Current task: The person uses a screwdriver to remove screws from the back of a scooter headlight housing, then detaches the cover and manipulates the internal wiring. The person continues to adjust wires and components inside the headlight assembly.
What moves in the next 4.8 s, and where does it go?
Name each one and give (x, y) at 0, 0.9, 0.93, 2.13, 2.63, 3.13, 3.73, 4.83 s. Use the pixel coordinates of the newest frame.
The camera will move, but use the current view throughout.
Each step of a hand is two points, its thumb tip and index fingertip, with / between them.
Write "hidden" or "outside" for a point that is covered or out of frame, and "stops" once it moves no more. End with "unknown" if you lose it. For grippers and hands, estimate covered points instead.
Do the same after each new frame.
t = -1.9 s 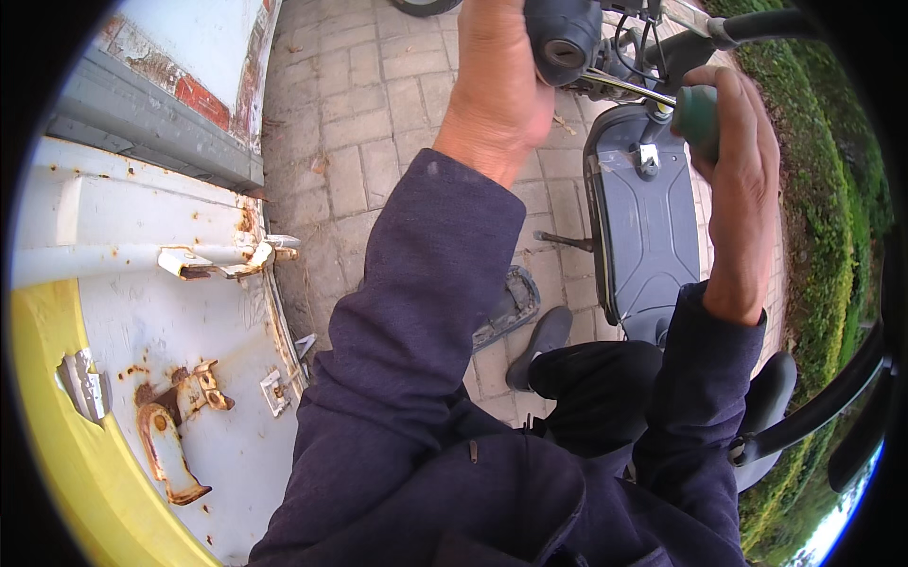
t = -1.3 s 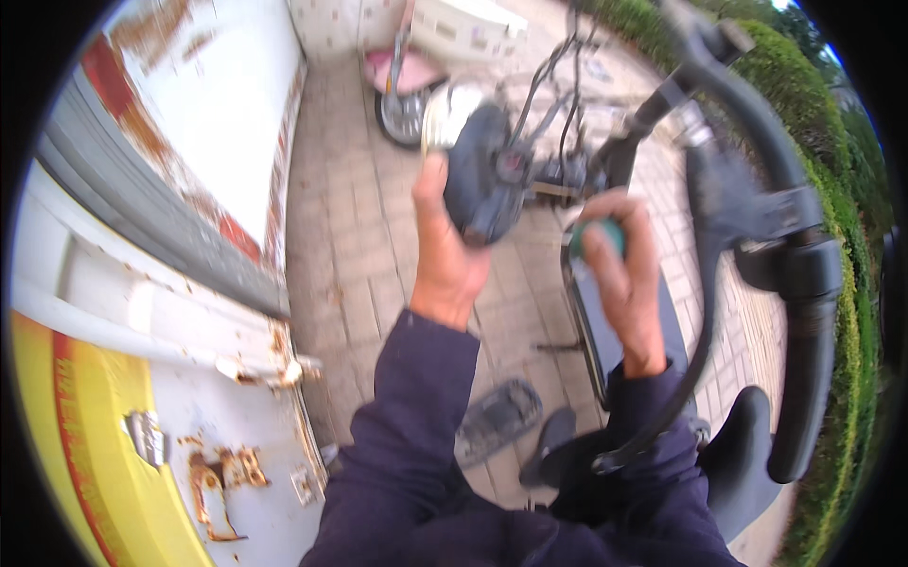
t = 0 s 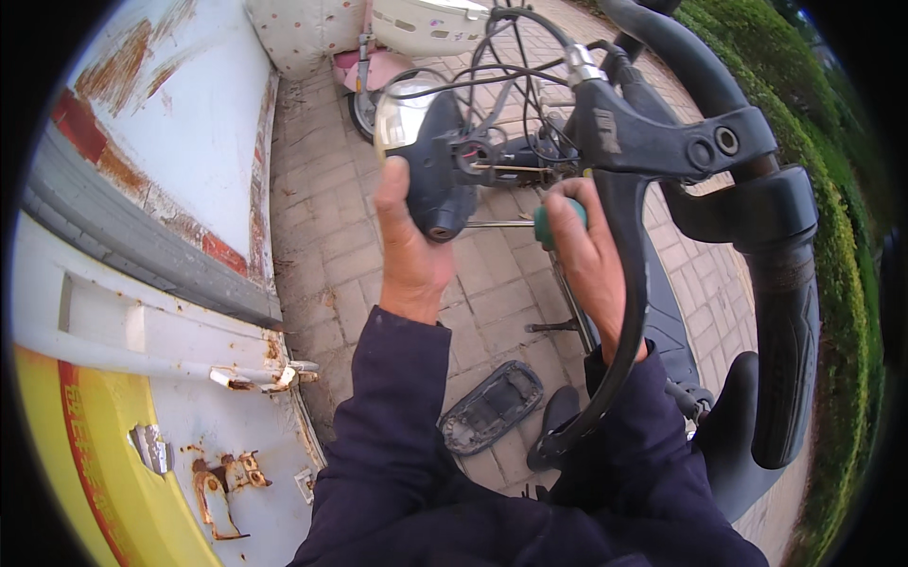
dark gray scooter headlight housing: (426, 153) (422, 155) (415, 153) (436, 156) (438, 156) (461, 161) (447, 180) (454, 173)
screwdriver with round green handle: (539, 224) (534, 219) (531, 217) (543, 215) (549, 215) (562, 214) (567, 206) (566, 207)
left hand: (376, 163)/(422, 126) (360, 152)/(405, 115) (355, 152)/(401, 116) (386, 145)/(437, 118) (393, 150)/(437, 118) (404, 130)/(443, 103) (388, 118)/(449, 101) (399, 129)/(452, 106)
right hand: (548, 197)/(549, 203) (540, 187)/(544, 185) (537, 195)/(543, 187) (563, 191)/(553, 192) (568, 186)/(552, 202) (592, 180)/(569, 198) (586, 186)/(578, 167) (590, 179)/(574, 169)

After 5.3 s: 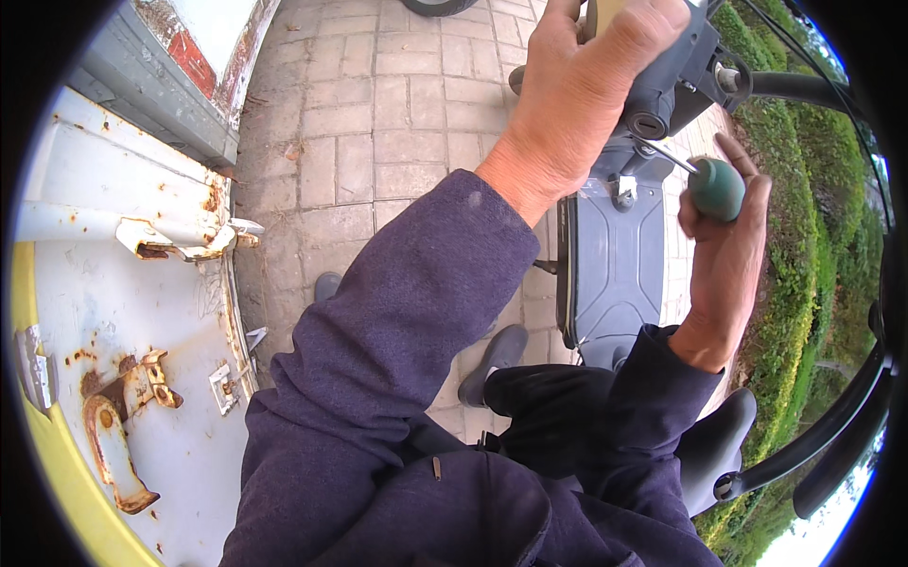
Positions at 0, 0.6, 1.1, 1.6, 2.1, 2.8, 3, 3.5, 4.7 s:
dark gray scooter headlight housing: (672, 60) (671, 59) (653, 77) (654, 80) (642, 57) (611, 42) (609, 43) (602, 38) (604, 35)
left hand: outside outside outside/(690, 2) outside/(683, 5) outside/(668, 5) outside outside outside outside
right hand: (741, 173)/(716, 144) (749, 184)/(731, 155) (756, 174)/(738, 143) (759, 174)/(735, 136) (743, 171)/(722, 148) (732, 178)/(724, 146) (728, 174)/(714, 155) (724, 172)/(725, 144) (745, 172)/(722, 140)

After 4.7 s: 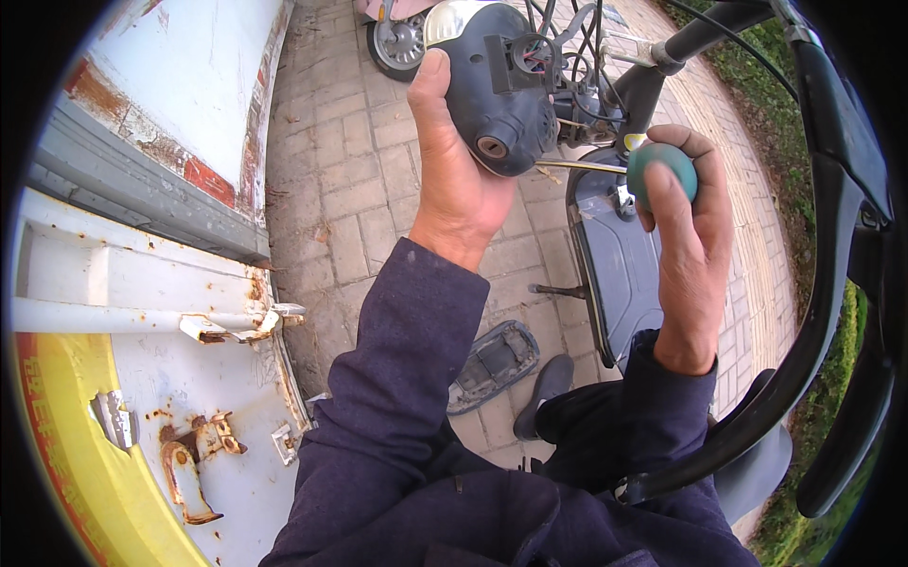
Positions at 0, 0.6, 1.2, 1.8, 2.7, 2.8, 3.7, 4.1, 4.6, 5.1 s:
screwdriver with round green handle: (631, 170) (632, 166) (635, 172) (633, 166) (639, 169) (638, 166) (647, 173) (651, 166) (644, 167) (635, 175)
left hand: (411, 57)/(489, 28) (415, 55)/(493, 30) (424, 48)/(498, 32) (422, 46)/(497, 29) (425, 50)/(502, 34) (424, 49)/(502, 33) (408, 58)/(493, 34) (407, 61)/(514, 53) (402, 60)/(502, 44) (409, 60)/(497, 39)
right hand: (659, 154)/(646, 127) (649, 168)/(654, 129) (657, 159)/(651, 135) (660, 166)/(655, 124) (668, 150)/(661, 128) (671, 150)/(662, 121) (675, 176)/(669, 128) (671, 163)/(679, 134) (666, 162)/(677, 130) (658, 162)/(661, 139)

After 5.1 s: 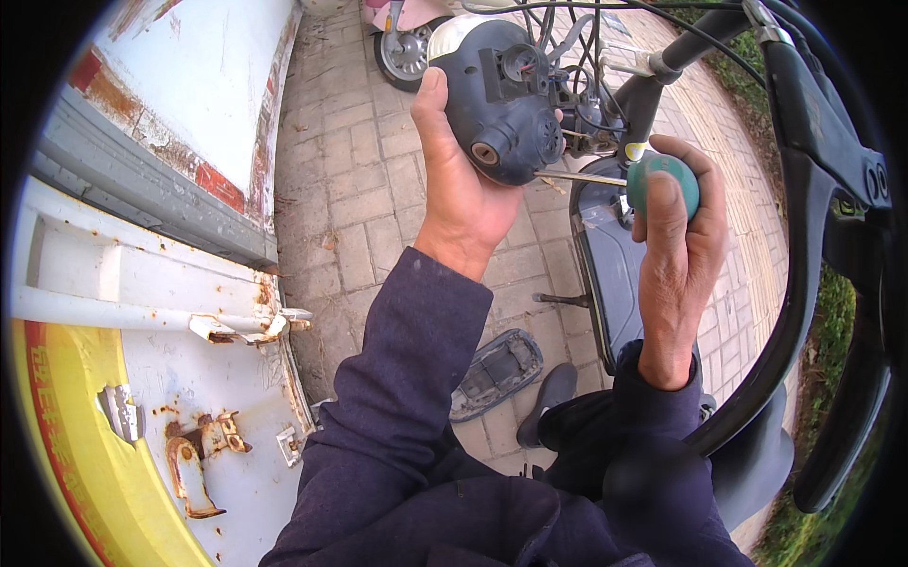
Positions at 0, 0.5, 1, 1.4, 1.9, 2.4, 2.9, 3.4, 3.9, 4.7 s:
left hand: (415, 75)/(498, 53) (422, 73)/(497, 51) (420, 75)/(502, 54) (421, 76)/(503, 57) (419, 79)/(506, 61) (415, 79)/(504, 61) (424, 74)/(502, 57) (420, 73)/(495, 54) (413, 73)/(495, 52) (409, 78)/(513, 69)
right hand: (651, 170)/(655, 148) (648, 178)/(641, 138) (644, 186)/(646, 150) (649, 183)/(653, 143) (646, 185)/(648, 149) (661, 182)/(654, 146) (655, 173)/(647, 136) (643, 178)/(643, 135) (657, 167)/(649, 149) (672, 172)/(664, 145)

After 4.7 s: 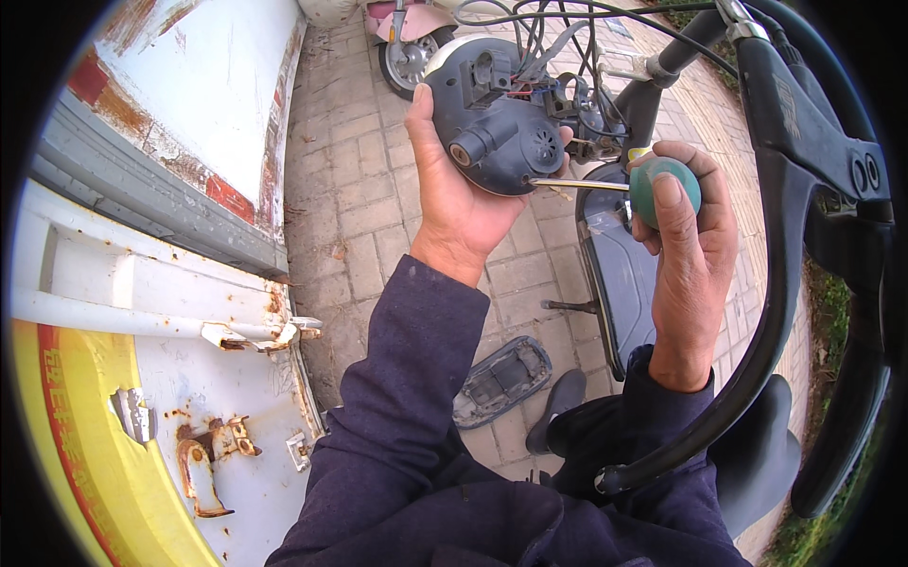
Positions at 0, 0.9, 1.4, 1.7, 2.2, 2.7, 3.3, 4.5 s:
screwdriver with round green handle: (633, 187) (611, 198) (620, 198) (617, 195) (615, 194) (611, 190) (628, 189) (598, 204)
left hand: (409, 93)/(511, 80) (422, 83)/(492, 60) (433, 86)/(501, 65) (429, 88)/(501, 66) (426, 93)/(495, 68) (422, 89)/(490, 63) (414, 92)/(496, 71) (396, 68)/(479, 43)
right hand: (665, 177)/(659, 150) (651, 183)/(631, 156) (668, 192)/(638, 170) (659, 183)/(640, 163) (627, 198)/(630, 165) (626, 199)/(626, 156) (615, 187)/(648, 145) (589, 188)/(598, 177)

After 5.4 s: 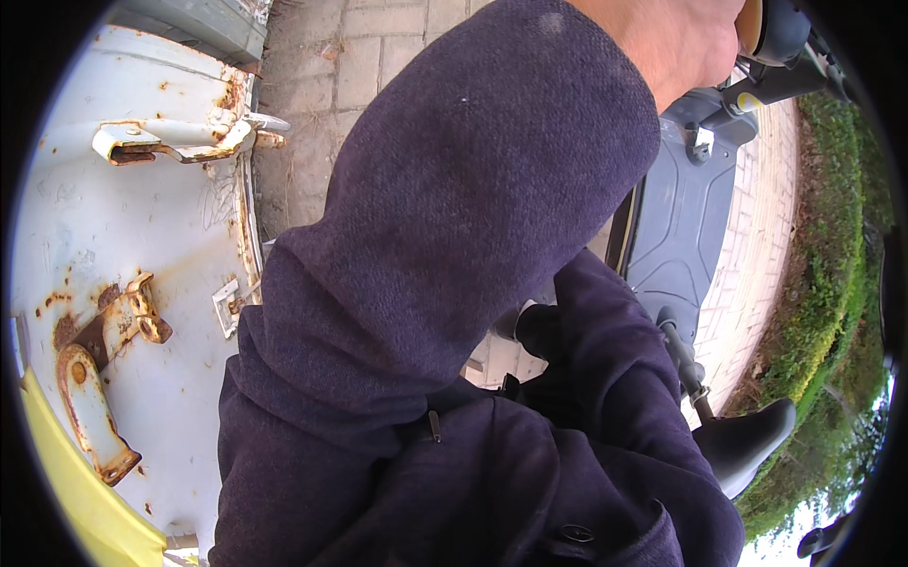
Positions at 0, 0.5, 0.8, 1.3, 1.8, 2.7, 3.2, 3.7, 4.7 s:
screwdriver with round green handle: hidden hidden hidden (573, 168) (841, 166) hidden hidden hidden (834, 119)
right hand: (537, 200)/(551, 198) (533, 206)/(542, 202) (530, 206)/(539, 207) (571, 153)/(573, 158) (854, 189)/(852, 174) unknown

